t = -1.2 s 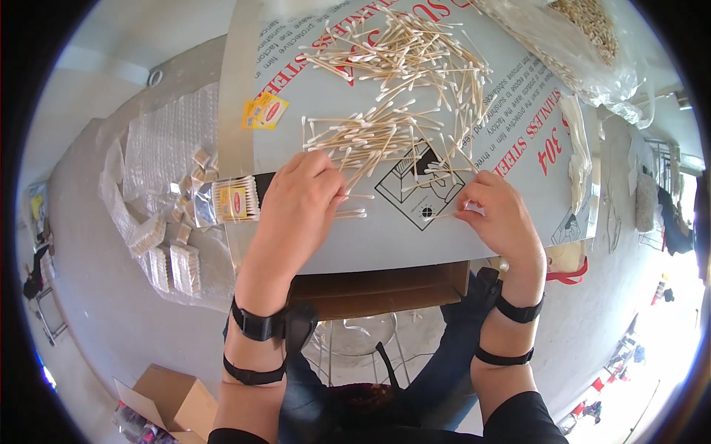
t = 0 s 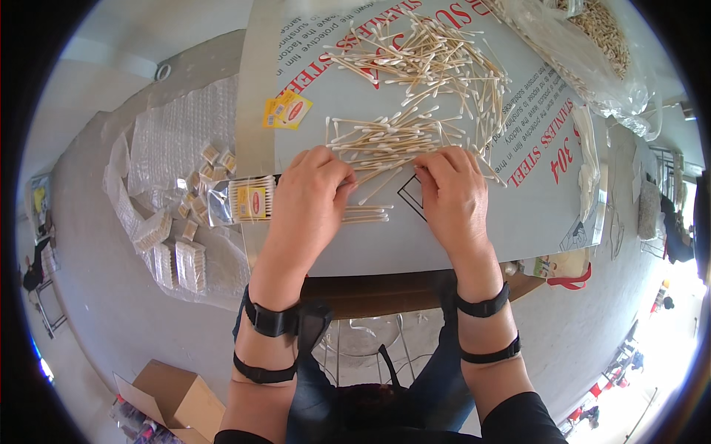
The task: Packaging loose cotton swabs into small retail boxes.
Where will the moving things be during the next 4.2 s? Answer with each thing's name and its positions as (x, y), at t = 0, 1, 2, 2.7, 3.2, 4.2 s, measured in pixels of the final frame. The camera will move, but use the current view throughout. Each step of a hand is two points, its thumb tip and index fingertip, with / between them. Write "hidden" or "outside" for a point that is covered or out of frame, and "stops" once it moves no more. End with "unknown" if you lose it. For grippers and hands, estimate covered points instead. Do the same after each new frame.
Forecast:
left hand: (347, 187)/(344, 182) (346, 186)/(345, 181) (344, 181)/(343, 172) (350, 187)/(345, 182) (336, 171)/(327, 164) (314, 173)/(309, 169)
right hand: (423, 172)/(420, 162) (423, 170)/(423, 165) (444, 167)/(445, 156) (395, 251)/(387, 242) (413, 182)/(404, 166) (397, 194)/(386, 182)

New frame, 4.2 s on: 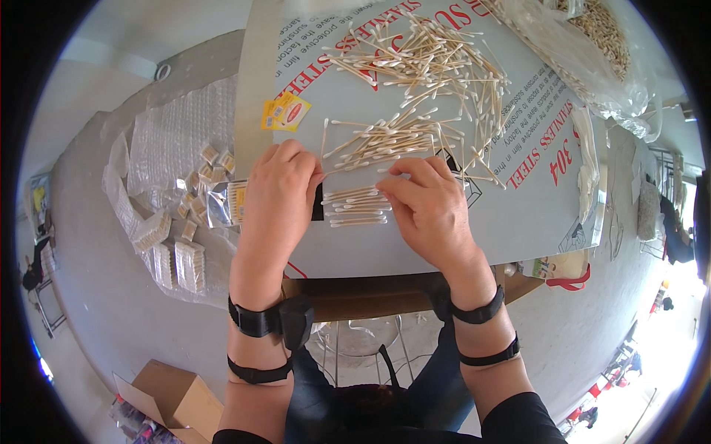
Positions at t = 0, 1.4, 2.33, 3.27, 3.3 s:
left hand: (314, 174)/(309, 170) (318, 169)/(306, 165) (342, 172)/(342, 172) (286, 187)/(318, 145) (285, 187)/(317, 144)
right hand: (396, 196)/(385, 184) (406, 182)/(403, 178) (396, 180)/(391, 168) (399, 184)/(375, 162) (399, 185)/(375, 163)

